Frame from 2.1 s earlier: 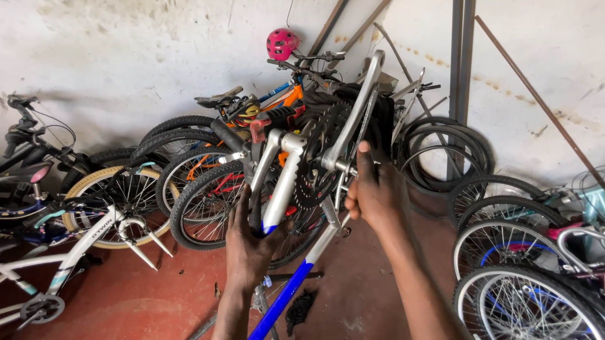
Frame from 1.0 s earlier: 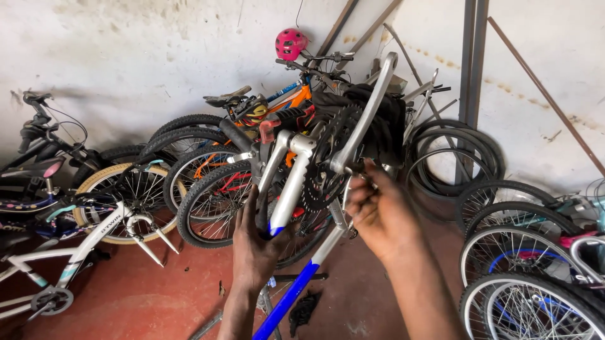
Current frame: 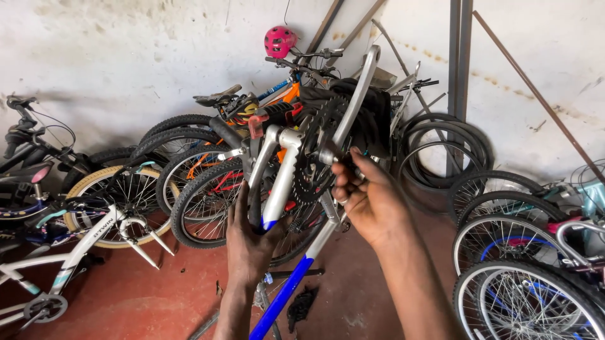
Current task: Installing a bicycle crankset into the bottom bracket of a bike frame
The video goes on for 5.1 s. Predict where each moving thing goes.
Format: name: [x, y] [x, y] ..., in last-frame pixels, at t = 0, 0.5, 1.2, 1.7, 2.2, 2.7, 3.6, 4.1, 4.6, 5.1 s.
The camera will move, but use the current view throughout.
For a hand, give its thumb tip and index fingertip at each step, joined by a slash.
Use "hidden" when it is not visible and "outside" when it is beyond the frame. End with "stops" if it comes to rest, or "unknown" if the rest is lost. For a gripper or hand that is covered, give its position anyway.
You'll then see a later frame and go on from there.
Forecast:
left hand: [291, 219]/[242, 181] [290, 219]/[242, 182] [288, 218]/[242, 182] [289, 218]/[242, 182] [290, 218]/[243, 181] [288, 218]/[243, 182] [281, 175]/[262, 164] [301, 187]/[278, 159] [293, 185]/[280, 168] [288, 187]/[277, 170]
right hand: [353, 154]/[353, 156] [339, 153]/[349, 166] [341, 175]/[352, 167] [352, 150]/[350, 170] [344, 161]/[344, 168] [353, 148]/[353, 173] [339, 150]/[348, 171] [371, 149]/[353, 161] [335, 175]/[346, 158] [353, 160]/[354, 155]

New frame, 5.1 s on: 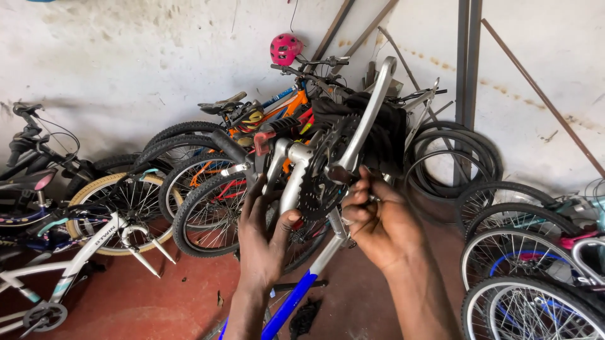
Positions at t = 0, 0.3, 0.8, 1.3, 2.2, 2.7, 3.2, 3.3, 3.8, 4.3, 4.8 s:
metal crank tool with a flat handle: [354, 178] [353, 185] [359, 181] [362, 180] [348, 182] [354, 188] [356, 181] [356, 186] [362, 193] [361, 192] [344, 194]
left hand: [295, 210]/[283, 189] [316, 221]/[288, 197] [338, 201]/[294, 183] [338, 217]/[292, 173] [298, 227]/[277, 190] [297, 227]/[279, 194] [307, 229]/[278, 195] [306, 228]/[275, 194] [305, 228]/[277, 196] [302, 228]/[280, 206] [296, 230]/[281, 208]
right hand: [364, 179]/[364, 174] [361, 171]/[360, 174] [351, 197]/[370, 176] [367, 154]/[363, 167] [356, 176]/[361, 195] [322, 201]/[344, 209] [349, 156]/[362, 196] [360, 151]/[356, 202] [375, 168]/[354, 207] [344, 195]/[355, 211] [345, 176]/[347, 203]

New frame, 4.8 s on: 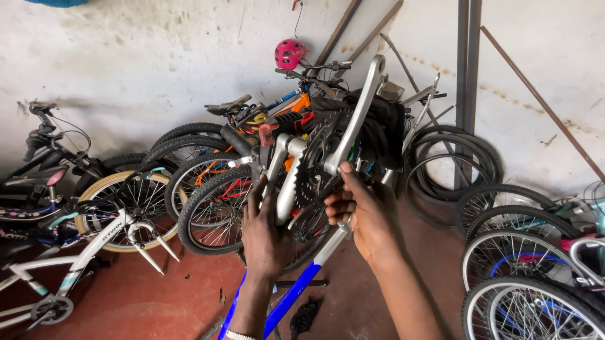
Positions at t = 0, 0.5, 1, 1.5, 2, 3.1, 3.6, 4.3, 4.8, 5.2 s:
metal crank tool with a flat handle: [342, 179] [352, 179] [355, 179] [359, 182] [355, 179] [349, 179] [354, 177] [350, 179] [355, 170] [353, 175]
left hand: [297, 215]/[284, 195] [302, 217]/[284, 196] [305, 215]/[285, 196] [300, 215]/[278, 181] [305, 213]/[273, 179] [304, 216]/[283, 196] stops
right hand: [342, 162]/[345, 188] [346, 198]/[356, 172] [349, 185]/[346, 178] [336, 183]/[358, 178] [360, 172]/[349, 179] [345, 178]/[357, 170] [350, 181]/[356, 164] [334, 188]/[361, 171] [344, 158]/[356, 182] [363, 153]/[355, 167]

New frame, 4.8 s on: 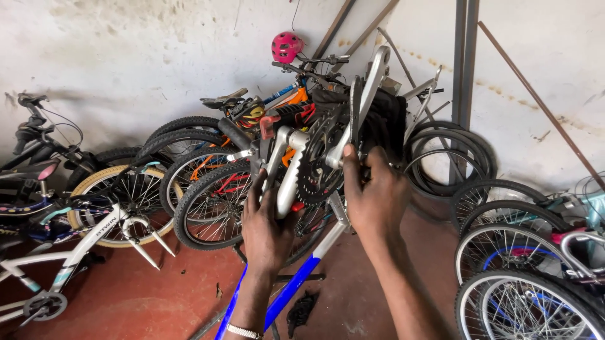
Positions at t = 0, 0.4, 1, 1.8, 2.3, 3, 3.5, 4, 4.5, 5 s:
metal crank tool with a flat handle: [357, 162] [354, 167] [358, 168] [364, 154] [354, 161] [354, 159] [360, 159] [364, 185] [338, 198] [338, 193]
silver crank arm with black chainrings: [336, 151] [336, 151] [336, 151] [345, 143] [339, 147] stops
plain silver crank arm: [275, 156] [275, 156] [275, 156] [283, 141] [277, 146] stops
left hand: [304, 209]/[284, 189] [303, 210]/[284, 191] [308, 213]/[255, 167] [295, 148]/[285, 159] [290, 148]/[289, 148] [292, 198]/[263, 146] [301, 201]/[263, 150] [296, 201]/[264, 149] [295, 204]/[269, 150] [296, 190]/[271, 143]
right hand: [346, 150]/[358, 175] [364, 146]/[356, 159] [351, 177]/[352, 150] [362, 150]/[360, 145] [359, 151]/[357, 163] [363, 149]/[344, 168] [369, 155]/[350, 168] [346, 186]/[356, 177] [323, 199]/[335, 184] [326, 192]/[332, 171]

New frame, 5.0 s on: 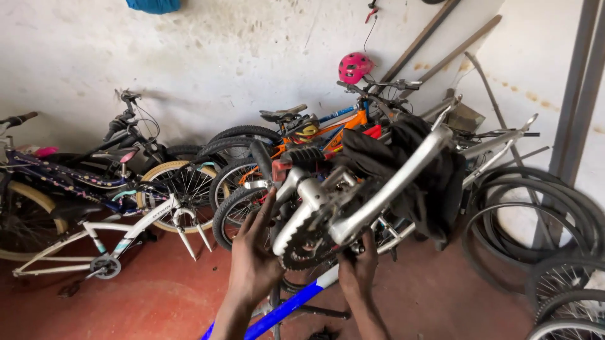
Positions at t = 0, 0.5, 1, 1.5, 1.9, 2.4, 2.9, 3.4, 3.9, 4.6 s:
metal crank tool with a flat handle: [354, 246] [362, 265] [379, 261] [364, 242] [359, 239] [362, 239] [351, 234] [348, 237] [362, 236] [359, 229]
silver crank arm with black chainrings: [340, 222] [340, 222] [340, 222] [340, 222] [340, 222] [340, 222] [340, 222] [340, 222] [337, 207] [335, 204]
plain silver crank arm: [287, 187] [287, 187] [287, 187] [287, 187] [287, 187] [287, 187] [287, 187] [287, 187] [279, 185] [275, 179]
left hand: [288, 242]/[270, 184] [293, 261]/[272, 191] [294, 270]/[259, 200] [274, 271]/[257, 200] [274, 268]/[258, 197] [279, 264]/[257, 197] [280, 260]/[254, 202] [247, 194]/[271, 214] [272, 182]/[244, 217] [271, 158]/[254, 191]
right hand: [339, 241]/[351, 218] [346, 265]/[360, 253] [366, 277]/[382, 238] [365, 245]/[355, 225] [367, 232]/[371, 225] [371, 233]/[365, 236] [342, 248]/[317, 269] [340, 253]/[300, 274] [354, 254]/[341, 277] [371, 217]/[398, 201]

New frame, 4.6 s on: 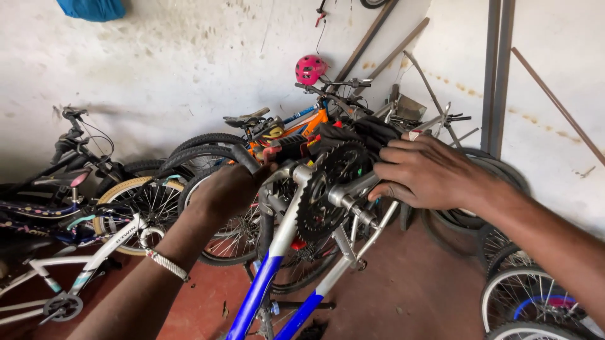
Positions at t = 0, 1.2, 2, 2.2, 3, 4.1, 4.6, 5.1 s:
metal crank tool with a flat handle: [359, 208] [346, 211] [355, 209] [352, 210] [356, 214] [363, 205] [352, 206] [351, 210]
plain silver crank arm: [273, 178] [273, 193] [271, 189] [270, 189] [271, 187] stops
left hand: [273, 158]/[256, 190] [274, 186]/[264, 228] [274, 183]/[263, 223] [273, 181]/[261, 224] [268, 194]/[256, 217] [279, 196]/[262, 224] [277, 189]/[255, 215] [276, 191]/[257, 216]
right hand: [369, 195]/[387, 180] [346, 225]/[336, 231] [365, 199]/[379, 189] [360, 194]/[371, 176] [356, 202]/[377, 171] [363, 205]/[378, 203] [358, 199]/[370, 180] [352, 200]/[369, 186]

